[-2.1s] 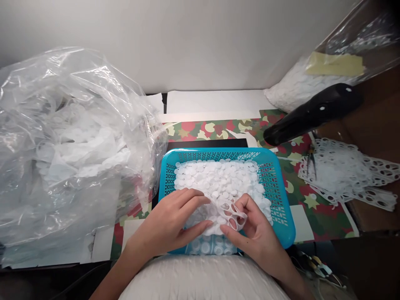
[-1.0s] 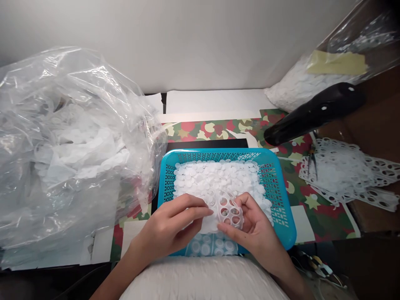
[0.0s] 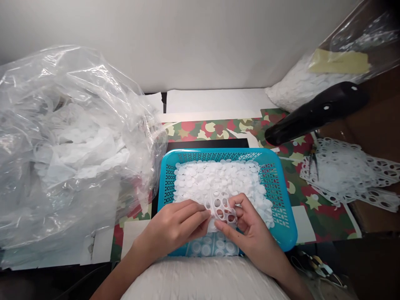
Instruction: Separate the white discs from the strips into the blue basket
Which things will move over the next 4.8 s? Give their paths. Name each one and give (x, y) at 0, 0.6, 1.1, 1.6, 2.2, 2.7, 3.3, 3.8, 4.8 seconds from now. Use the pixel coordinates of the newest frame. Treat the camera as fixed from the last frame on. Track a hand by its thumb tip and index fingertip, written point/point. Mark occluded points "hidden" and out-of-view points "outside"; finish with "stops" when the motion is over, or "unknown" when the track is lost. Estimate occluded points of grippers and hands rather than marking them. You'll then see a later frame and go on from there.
left hand: (207, 219)/(211, 217) (198, 208)/(203, 211) (192, 208)/(194, 206) (200, 210)/(201, 209) (208, 218)/(207, 217) (204, 216)/(208, 213) (203, 214)/(208, 212) (209, 224)/(209, 219) (204, 223)/(208, 221)
right hand: (219, 220)/(230, 215) (220, 219)/(229, 211) (217, 223)/(225, 205) (215, 234)/(222, 205) (215, 230)/(221, 202) (217, 225)/(224, 201) (217, 219)/(223, 200) (219, 214)/(220, 195) (215, 225)/(217, 203)

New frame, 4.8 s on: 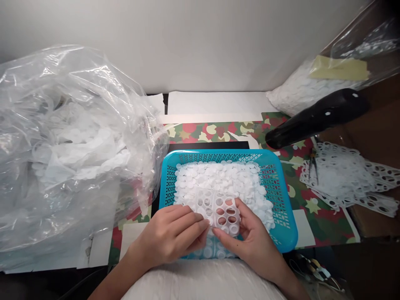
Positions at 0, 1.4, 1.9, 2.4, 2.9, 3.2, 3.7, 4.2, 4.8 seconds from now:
left hand: (205, 227)/(210, 225) (206, 230)/(212, 228) (183, 205)/(184, 207) (213, 236)/(219, 229) (208, 233)/(217, 229) (208, 232)/(212, 230) (194, 219)/(200, 224) (193, 216)/(192, 224) (205, 230)/(212, 228)
right hand: (216, 229)/(218, 206) (220, 239)/(228, 206) (218, 232)/(221, 222) (224, 222)/(225, 210) (220, 232)/(224, 206) (216, 232)/(216, 207) (216, 236)/(217, 216) (218, 233)/(225, 198) (216, 229)/(219, 197)

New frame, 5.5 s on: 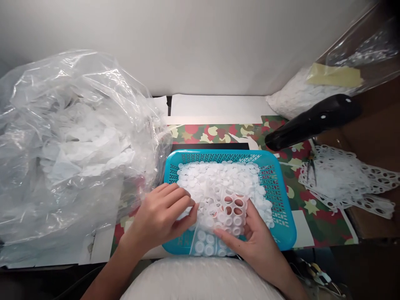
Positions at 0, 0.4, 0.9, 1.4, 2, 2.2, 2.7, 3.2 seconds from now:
white perforated disc strip: (221, 216) (223, 216) (218, 220) (218, 216) (219, 216) (216, 216) (208, 214) (213, 208)
left hand: (194, 207)/(192, 211) (209, 224)/(219, 219) (207, 227)/(201, 232) (187, 208)/(181, 219) (209, 224)/(212, 221) (209, 225)/(208, 225) (188, 196)/(188, 200) (211, 220)/(219, 213)
right hand: (218, 228)/(223, 198) (218, 225)/(223, 200) (215, 228)/(211, 219) (222, 229)/(221, 206) (219, 228)/(213, 209) (217, 228)/(209, 213) (218, 226)/(213, 207) (220, 222)/(217, 199)

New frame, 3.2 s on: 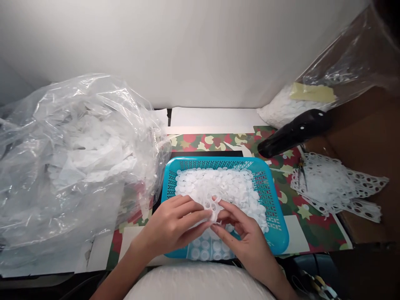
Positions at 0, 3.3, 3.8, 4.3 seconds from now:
white perforated disc strip: (208, 211) hidden hidden (207, 219)

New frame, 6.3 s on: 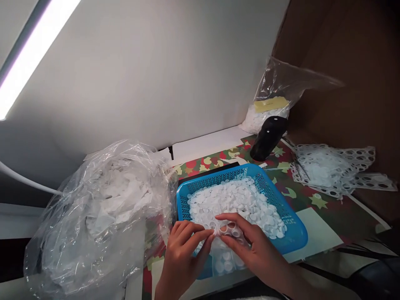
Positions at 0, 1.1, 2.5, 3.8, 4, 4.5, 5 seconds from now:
white perforated disc strip: (226, 236) (236, 233) (237, 233) (235, 236) (232, 236) (238, 229) (234, 229)
left hand: (210, 238)/(215, 236) (217, 241)/(221, 234) (210, 238)/(218, 232) (221, 237)/(225, 241) (197, 223)/(200, 226) (226, 244)/(236, 237) (226, 237)/(232, 236)
right hand: (223, 235)/(216, 219) (232, 237)/(234, 219) (237, 222)/(236, 213) (229, 242)/(224, 213) (228, 243)/(225, 216) (231, 238)/(231, 209) (235, 242)/(226, 204)

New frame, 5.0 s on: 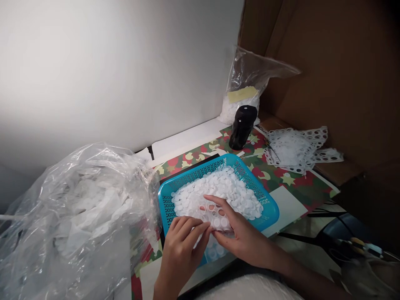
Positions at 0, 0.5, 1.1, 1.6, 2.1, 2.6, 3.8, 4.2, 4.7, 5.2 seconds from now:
left hand: (208, 230)/(213, 228) (181, 218)/(181, 217) (214, 230)/(219, 226) (180, 217)/(180, 219) (200, 226)/(203, 227) (216, 233)/(224, 222) (215, 233)/(221, 227) (222, 243)/(222, 234) (205, 236)/(214, 233) (180, 220)/(180, 235)
right hand: (215, 233)/(205, 198) (219, 230)/(209, 198) (218, 235)/(206, 200) (216, 235)/(206, 200) (225, 229)/(218, 192) (224, 231)/(219, 196) (220, 234)/(213, 205) (220, 239)/(213, 211) (220, 238)/(213, 218) (229, 219)/(227, 210)

